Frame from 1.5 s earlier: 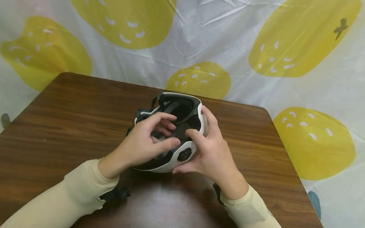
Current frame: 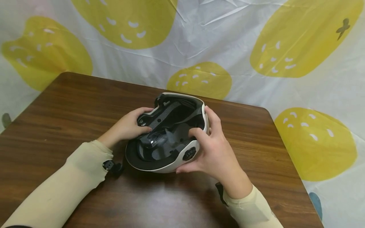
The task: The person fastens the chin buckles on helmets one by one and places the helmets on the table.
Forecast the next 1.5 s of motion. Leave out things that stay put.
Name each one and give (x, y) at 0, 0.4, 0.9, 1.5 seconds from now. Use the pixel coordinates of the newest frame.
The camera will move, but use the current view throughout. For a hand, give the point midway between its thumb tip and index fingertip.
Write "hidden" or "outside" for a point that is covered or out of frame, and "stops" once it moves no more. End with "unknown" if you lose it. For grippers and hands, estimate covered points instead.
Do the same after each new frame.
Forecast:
right hand: (186, 152) (188, 152) (191, 152) (193, 152)

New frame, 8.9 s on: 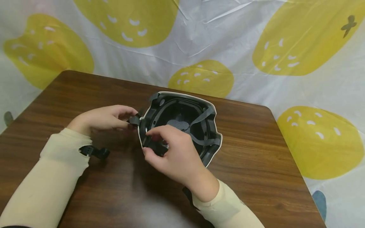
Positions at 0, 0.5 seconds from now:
left hand: (141, 123) (132, 107)
right hand: (151, 141) (173, 124)

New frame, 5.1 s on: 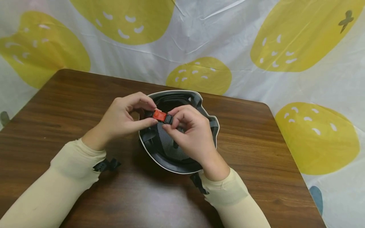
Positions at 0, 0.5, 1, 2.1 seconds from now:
left hand: (159, 115) (160, 121) (160, 124) unknown
right hand: (172, 127) (174, 127) (186, 115) unknown

